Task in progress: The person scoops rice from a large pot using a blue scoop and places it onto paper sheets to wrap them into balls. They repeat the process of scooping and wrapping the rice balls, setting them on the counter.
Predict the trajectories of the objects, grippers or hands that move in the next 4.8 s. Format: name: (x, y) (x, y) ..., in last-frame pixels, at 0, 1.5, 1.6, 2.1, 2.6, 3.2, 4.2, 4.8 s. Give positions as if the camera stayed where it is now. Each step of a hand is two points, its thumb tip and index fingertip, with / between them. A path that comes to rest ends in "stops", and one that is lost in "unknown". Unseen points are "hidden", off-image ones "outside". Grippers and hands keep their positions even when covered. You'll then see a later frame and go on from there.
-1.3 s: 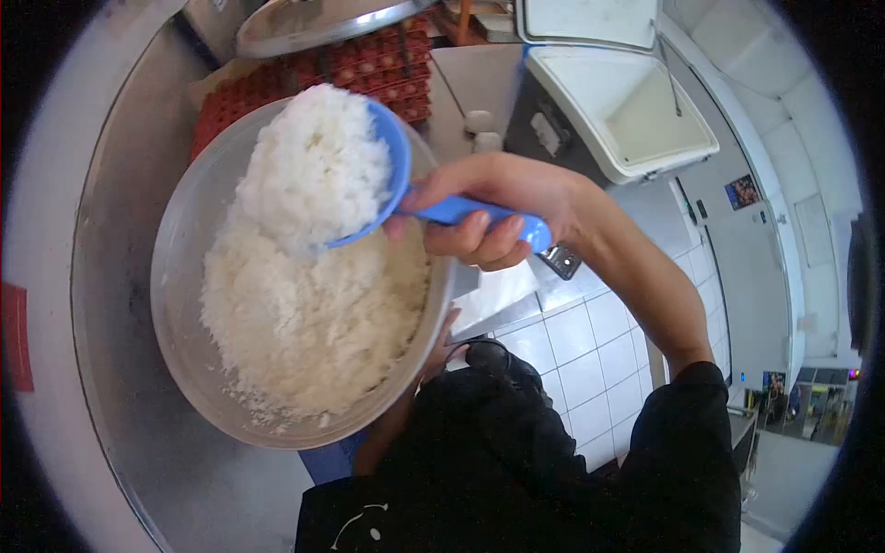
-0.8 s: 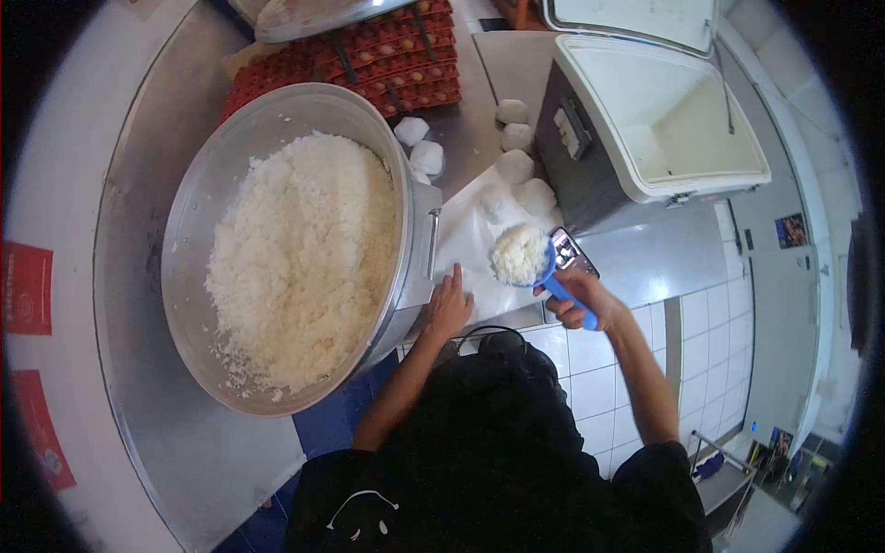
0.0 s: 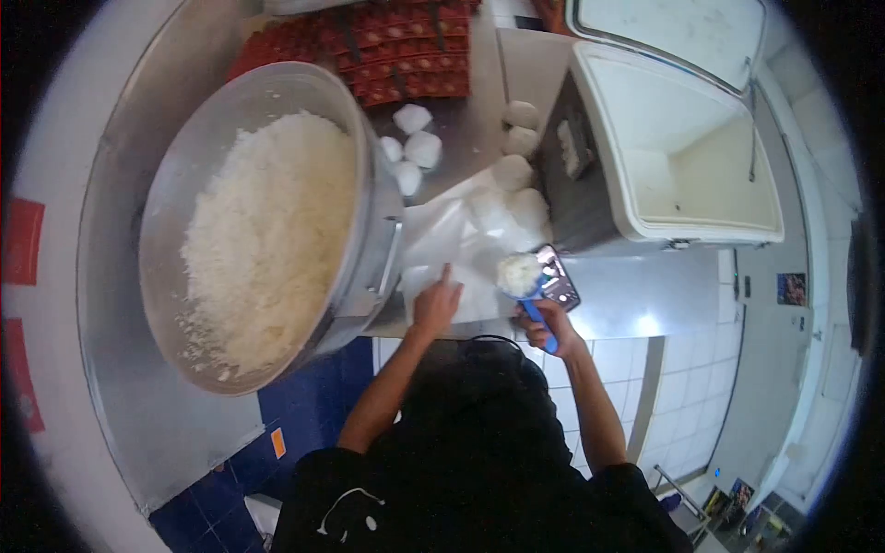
blue plastic rice scoop: (526, 285) (464, 264) (462, 263) (462, 268) (468, 255) (276, 267) (305, 255) (305, 255)
white paper wrapper with rice portion: (456, 270) (461, 293) (461, 293) (461, 293) (461, 293) (461, 293) (457, 278) (461, 266)
left hand: (462, 286)/(451, 268) (455, 319)/(408, 257) (454, 321)/(407, 259) (456, 328)/(407, 267) (455, 324)/(407, 264) (430, 328)/(433, 318) (424, 266)/(419, 258) (453, 289)/(451, 264)
right hand: (537, 297)/(521, 307) (487, 269)/(486, 262) (488, 268)/(487, 262) (476, 280)/(486, 272) (481, 266)/(494, 261) (262, 258)/(244, 242) (484, 255)/(490, 253) (482, 245)/(479, 224)

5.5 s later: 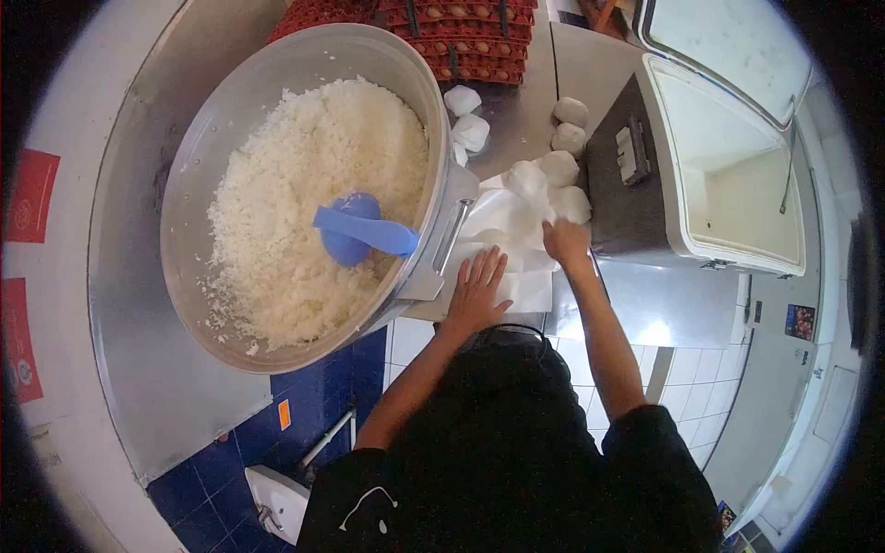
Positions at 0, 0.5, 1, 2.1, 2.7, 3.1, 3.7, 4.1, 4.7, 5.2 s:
black smartphone: (586, 278) (586, 278) (586, 278) (586, 278) (586, 278) (586, 278) (586, 278) (586, 278) (591, 275) (683, 303)
white paper wrapper with rice portion: (498, 247) (499, 245) (505, 244) (497, 256) (493, 250) (491, 251) (490, 251) (482, 254) (488, 246) (479, 173)
left hand: (510, 298)/(502, 253) (525, 304)/(523, 259) (528, 306)/(527, 262) (475, 280)/(471, 253) (470, 258)/(471, 248) (471, 253)/(473, 243) (474, 252)/(471, 248) (485, 235)/(482, 234) (516, 236)/(501, 225) (502, 162)/(467, 160)
right hand: (537, 229)/(550, 229) (524, 225)/(541, 218) (522, 220)/(514, 204) (518, 281)/(520, 257) (521, 251)/(519, 245) (519, 243)/(523, 243) (496, 248)/(516, 248) (487, 261)/(495, 233) (579, 292)/(620, 267) (673, 314)/(701, 307)

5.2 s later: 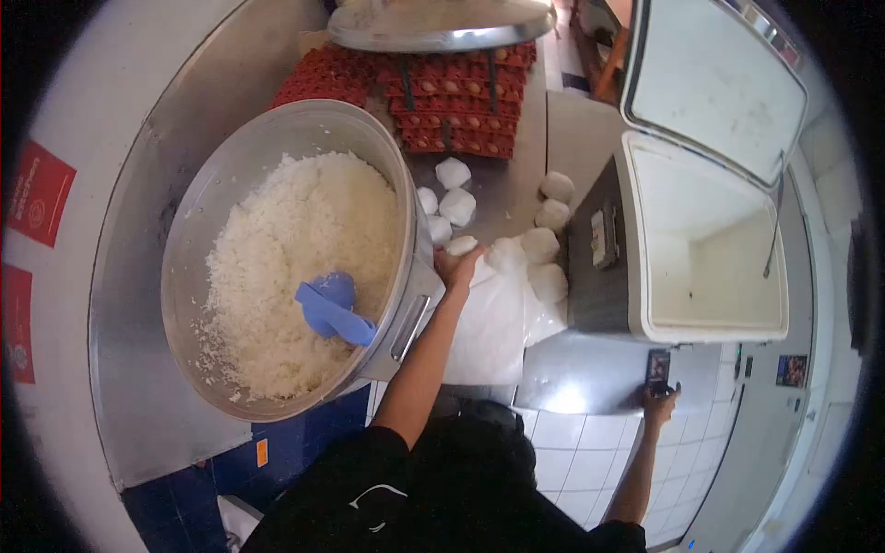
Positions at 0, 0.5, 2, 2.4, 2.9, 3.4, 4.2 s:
blue plastic rice scoop: (330, 307) (330, 307) (330, 307) (330, 307) (330, 307) (330, 307) (286, 252)
white paper wrapper with rice portion: (462, 247) (475, 231) stops
left hand: (483, 240)/(450, 235) (484, 236)/(466, 226) (469, 297)/(450, 271) (487, 314)/(482, 281) (504, 334)/(500, 287) (500, 334)/(488, 292) (429, 395)/(429, 352)
right hand: (649, 384)/(678, 375) (621, 387)/(639, 384) (487, 362)/(482, 342) (490, 311)/(500, 287) (490, 266)/(508, 237) (451, 284)/(453, 247) (273, 249)/(274, 225)

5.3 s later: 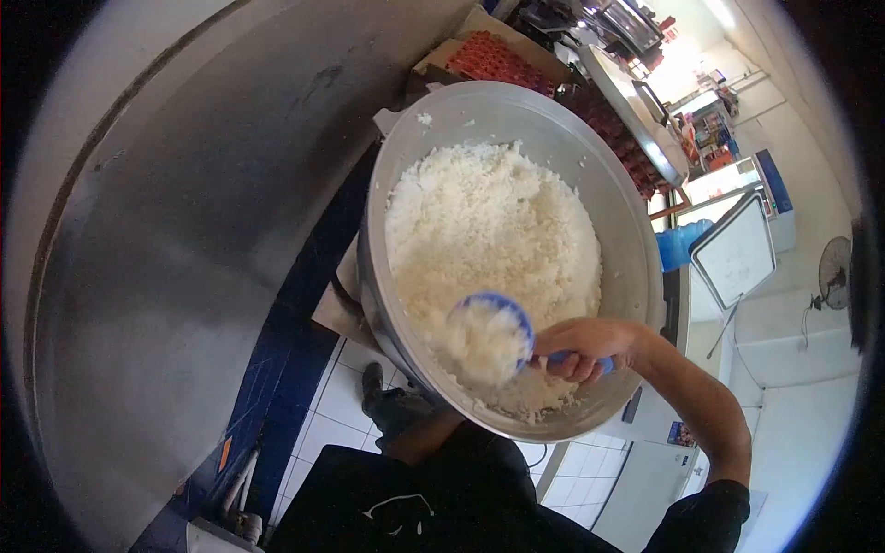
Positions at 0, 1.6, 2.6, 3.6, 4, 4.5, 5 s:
blue plastic rice scoop: (501, 340) (679, 318) (566, 397) (548, 364) (547, 356) (538, 356) (552, 352)
white paper wrapper with rice portion: (580, 369) (580, 369) (574, 364) (554, 377) stops
left hand: (504, 419)/(517, 382) (523, 389)/(528, 363) (548, 366)/(586, 341) (539, 348)/(583, 325) (548, 342)/(569, 317) (536, 381)/(541, 329) unknown
right hand: (529, 336)/(541, 363) (707, 350)/(701, 370) (587, 411)/(579, 421) (565, 383)/(568, 383) (567, 370)/(571, 363) (557, 381)/(561, 371) (572, 358)/(572, 359)

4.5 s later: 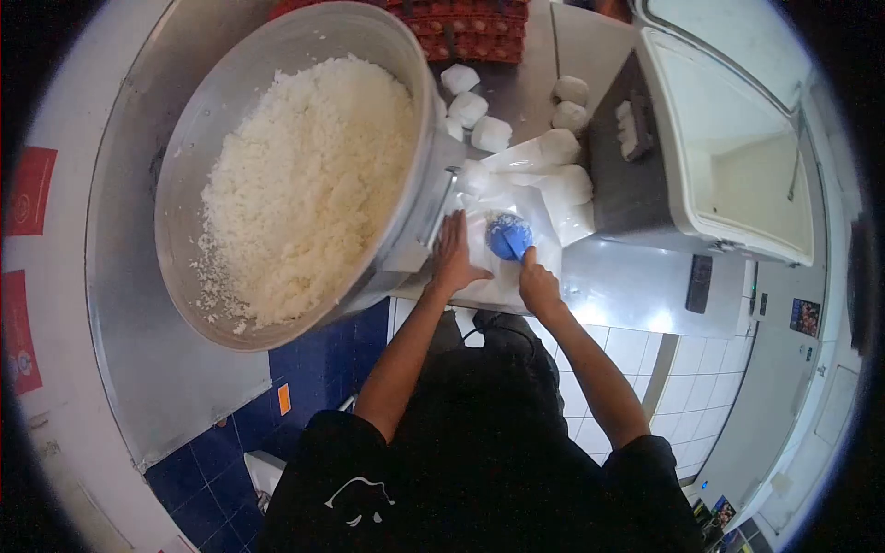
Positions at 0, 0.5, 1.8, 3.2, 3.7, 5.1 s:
blue plastic rice scoop: (509, 236) (509, 229) (350, 185) stops
white paper wrapper with rice portion: (505, 265) (505, 265) (505, 265) (500, 235) stops
right hand: (527, 264)/(533, 250) (518, 230)/(533, 231) (251, 157)/(256, 80) (528, 233)/(534, 232) (594, 238)/(584, 242) (528, 233)/(532, 236)

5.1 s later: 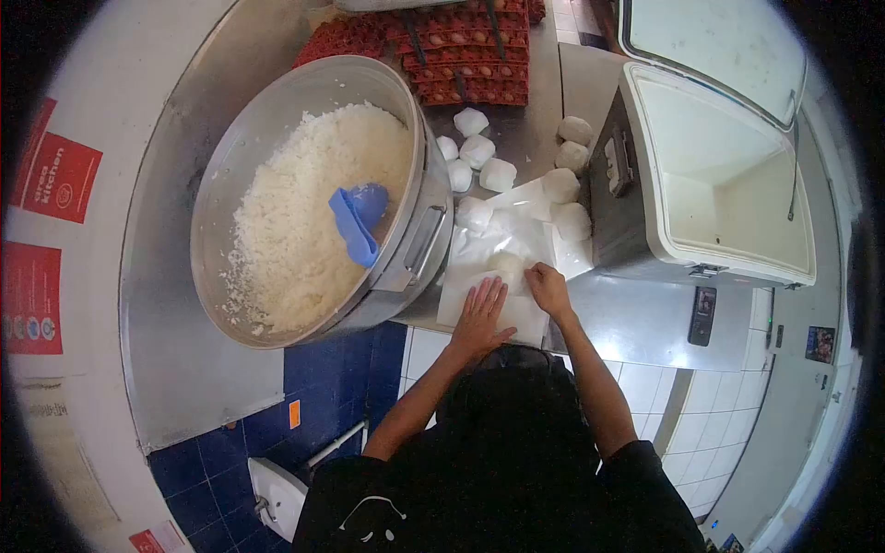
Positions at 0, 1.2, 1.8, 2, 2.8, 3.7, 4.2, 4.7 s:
right hand: (526, 268)/(532, 271) (489, 233)/(476, 212) (524, 239)/(518, 213) (535, 256)/(525, 238) (505, 297)/(504, 259) (556, 277)/(558, 267) (537, 289)/(567, 268) (497, 300)/(501, 269)

